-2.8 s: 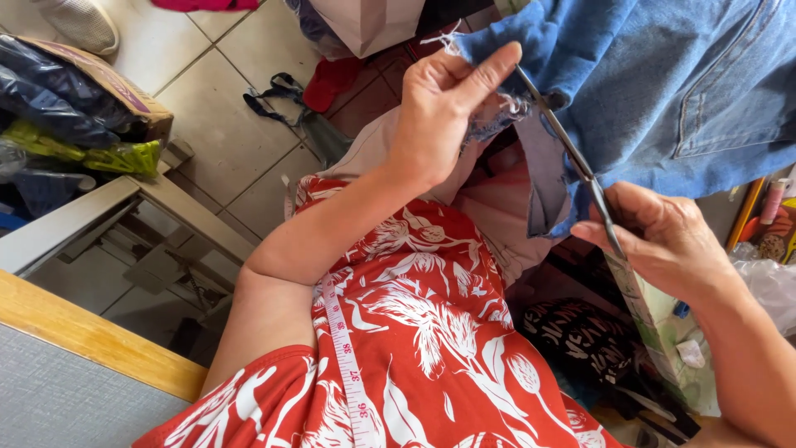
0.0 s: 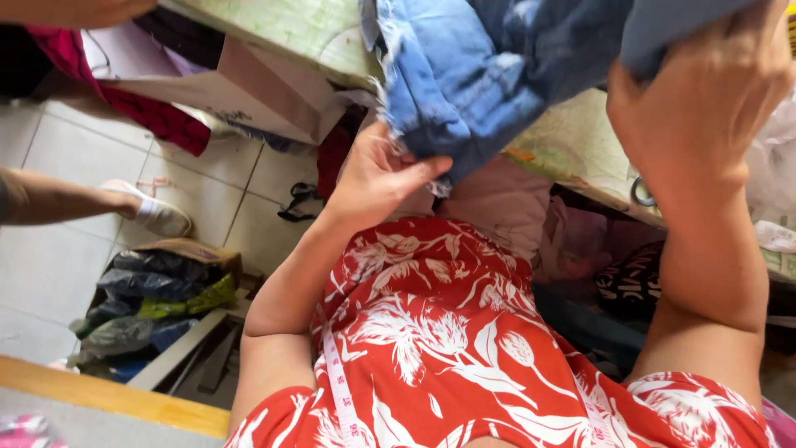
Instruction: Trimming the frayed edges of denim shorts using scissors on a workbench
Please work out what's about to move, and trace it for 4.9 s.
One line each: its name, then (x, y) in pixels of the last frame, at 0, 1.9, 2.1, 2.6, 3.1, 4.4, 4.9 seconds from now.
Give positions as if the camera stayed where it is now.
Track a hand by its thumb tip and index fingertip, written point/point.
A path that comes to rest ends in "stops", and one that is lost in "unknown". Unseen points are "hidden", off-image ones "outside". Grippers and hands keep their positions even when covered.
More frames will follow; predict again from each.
blue denim shorts: (504, 62) (453, 109) (451, 96) (472, 59) (478, 76) (475, 46) (482, 62)
large dark scissors: (642, 190) (642, 190) (642, 190) (682, 156) (560, 198) (510, 191) (513, 180)
left hand: (452, 161)/(453, 131) (449, 118)/(435, 96) (446, 122)/(400, 93) (469, 102)/(467, 83) (458, 110)/(455, 73) (459, 118)/(455, 84) (460, 121)/(455, 80)
right hand: (634, 44)/(693, 26) (627, 113)/(652, 106) (660, 174)/(673, 169) (652, 188)/(655, 179) (548, 249)/(546, 249) (514, 252)/(524, 243) (525, 237)/(523, 234)

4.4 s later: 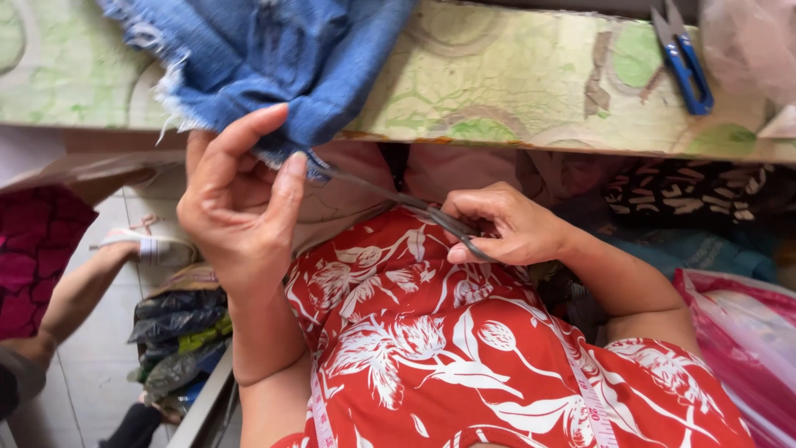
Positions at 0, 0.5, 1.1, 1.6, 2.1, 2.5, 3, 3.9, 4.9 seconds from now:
blue denim shorts: (274, 50) (280, 81) (273, 81) (287, 96) (283, 110) (283, 117) (291, 108) (284, 110) (276, 105)
large dark scissors: (410, 203) (419, 192) (406, 191) (416, 191) (423, 198) (417, 191) (417, 193) (391, 203) (388, 197)
left hand: (301, 150)/(271, 112) (294, 163)/(259, 117) (305, 177)/(247, 116) (316, 182)/(254, 125) (293, 187)/(261, 150) (298, 181)/(232, 137) (309, 182)/(236, 138) (264, 162)/(218, 126) (270, 171)/(219, 123)
right hand: (447, 258)/(460, 240) (451, 242)/(456, 229) (449, 237)/(454, 227) (443, 239)/(457, 227) (443, 248)/(467, 241) (444, 244)/(461, 234) (444, 246)/(467, 238) (411, 252)/(435, 247) (405, 250)/(429, 245)

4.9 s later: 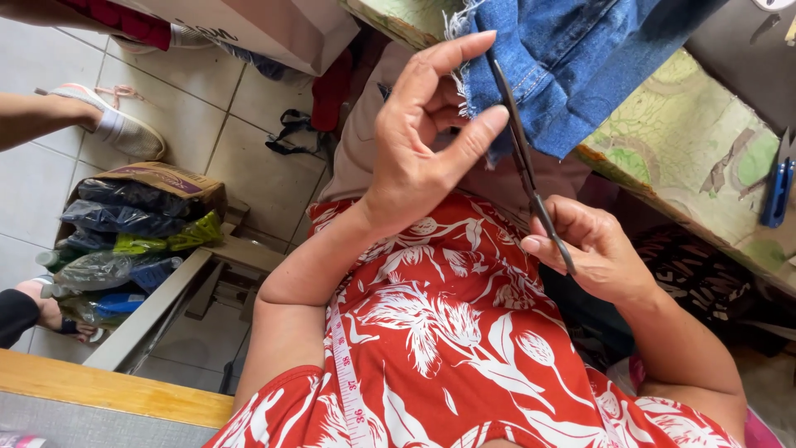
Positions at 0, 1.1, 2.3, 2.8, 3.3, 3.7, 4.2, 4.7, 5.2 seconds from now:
blue denim shorts: (572, 56) (592, 64) hidden hidden (566, 107) (565, 134) (539, 155) (537, 148) (536, 147)
large dark scissors: (532, 187) (535, 186) (670, 148) (633, 184) (545, 196) (548, 197) (547, 197) (543, 196) (543, 227)
left hand: (502, 115)/(485, 42) (504, 122)/(474, 27) unknown
right hand: (524, 242)/(550, 246) (531, 239)/(553, 240) (645, 231)/(648, 231) (601, 246)/(624, 248) (558, 236)/(585, 247) (568, 243)/(585, 248) (563, 236)/(583, 248) (543, 243)/(578, 249) (555, 282)/(571, 282)

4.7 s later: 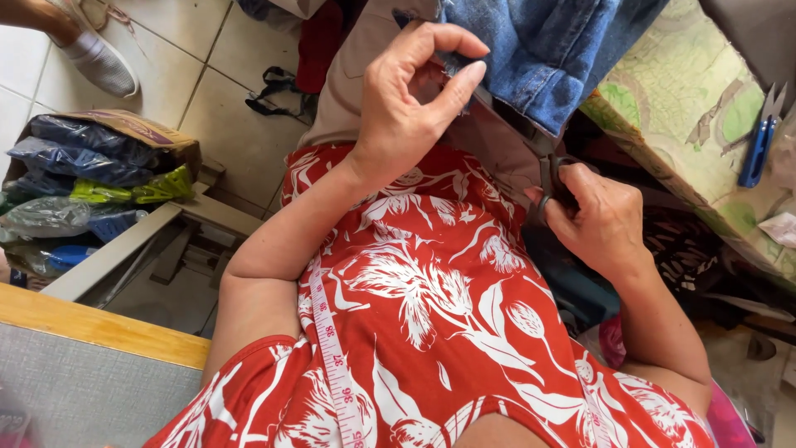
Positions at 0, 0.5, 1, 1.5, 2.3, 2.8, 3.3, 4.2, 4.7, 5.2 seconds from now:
blue denim shorts: (547, 44) (545, 46) (546, 39) (553, 33) (556, 12) (557, 14) (559, 14) (563, 15) (557, 19) outside
large dark scissors: (539, 139) (538, 167) (536, 158) (538, 159) (534, 136) (528, 146) (528, 134) (526, 144) (517, 133) (534, 119)
left hand: (479, 65)/(479, 59) (476, 70)/(474, 38) (481, 73)/(472, 22) (483, 80)/(473, 15) outside/(456, 16) (456, 26)/outside (463, 31)/outside (464, 41)/outside (470, 50)/outside outside
right hand: (535, 190)/(570, 196) (546, 223)/(561, 225) (557, 209)/(562, 212) (546, 214)/(568, 219) (531, 192)/(569, 195) (537, 202)/(554, 209) (551, 189)/(554, 197) (540, 203)/(555, 201) (526, 193)/(552, 196) (532, 187)/(581, 186)

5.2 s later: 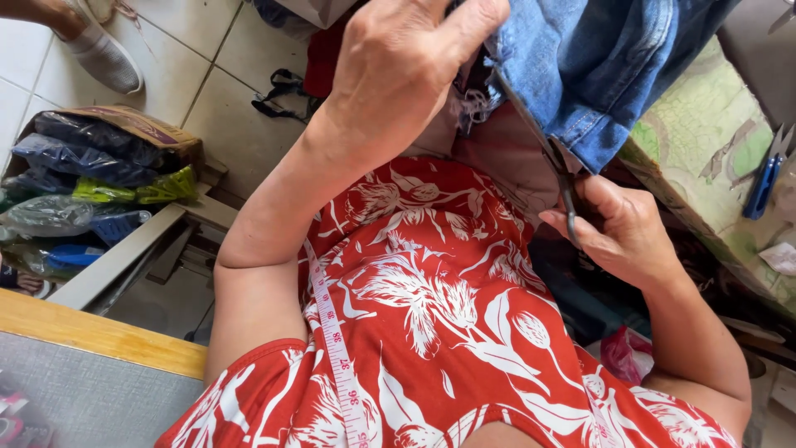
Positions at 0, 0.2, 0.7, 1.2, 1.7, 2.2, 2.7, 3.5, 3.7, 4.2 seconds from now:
blue denim shorts: (603, 62) (604, 61) (587, 67) (586, 70) (595, 74) (599, 71) (598, 64) (611, 57) (613, 63) (591, 59)
large dark scissors: (551, 152) (550, 151) (547, 145) (542, 160) (549, 167) (543, 158) (546, 164) (541, 147) (535, 148) (674, 220)
left hand: (475, 25)/(501, 6) (465, 23)/(483, 27) (483, 39)/(459, 60) (481, 57)/(482, 47) (487, 66)/(483, 41) (500, 78)/(490, 30) (501, 86)/(489, 23) (506, 101)/outside (501, 105)/(481, 2) (441, 30)/outside
right hand: (547, 216)/(594, 218) (545, 210)/(584, 210) (557, 194)/(586, 201) (544, 218)/(580, 220) (554, 228)/(575, 232) (549, 212)/(563, 220) (551, 215)/(571, 223) (551, 202)/(562, 204) (546, 203)/(561, 205) (654, 260)/(659, 255)

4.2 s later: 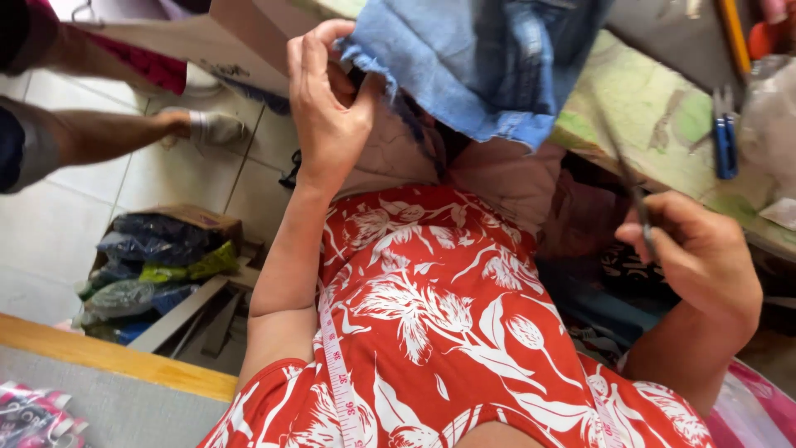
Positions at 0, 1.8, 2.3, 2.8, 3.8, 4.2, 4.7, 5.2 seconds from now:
blue denim shorts: (479, 62) outside (415, 4) (462, 10) outside outside (420, 18) (437, 48)
large dark scissors: (629, 184) hidden (686, 92) (686, 92) (686, 92) (686, 92) (686, 92) (692, 99)
left hand: (365, 70)/(354, 34) (319, 26)/(341, 23) (330, 45)/(327, 8) (271, 0)/outside (363, 28)/(368, 30) (311, 1)/outside (363, 32)/(324, 5) (381, 68)/(379, 52)

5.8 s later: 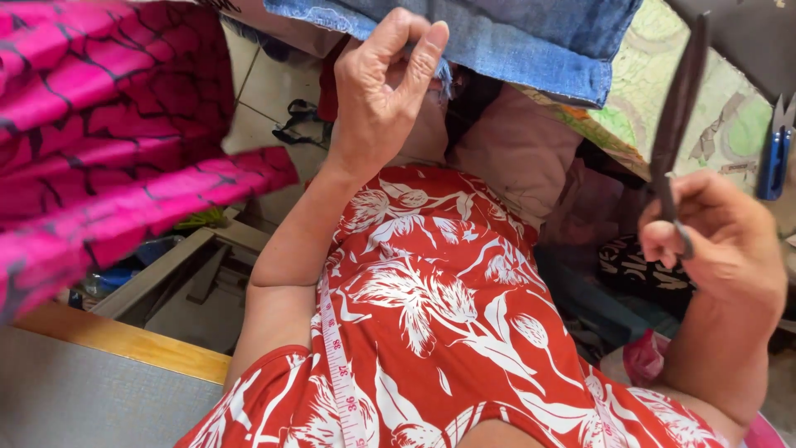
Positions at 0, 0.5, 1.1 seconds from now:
large dark scissors: (664, 162) (568, 157) (556, 139)
left hand: (443, 37)/(423, 65) (428, 70)/(416, 43) (433, 81)/(408, 37)
right hand: (652, 232)/(670, 206) (592, 210)/(611, 213) (572, 188)/(600, 184)

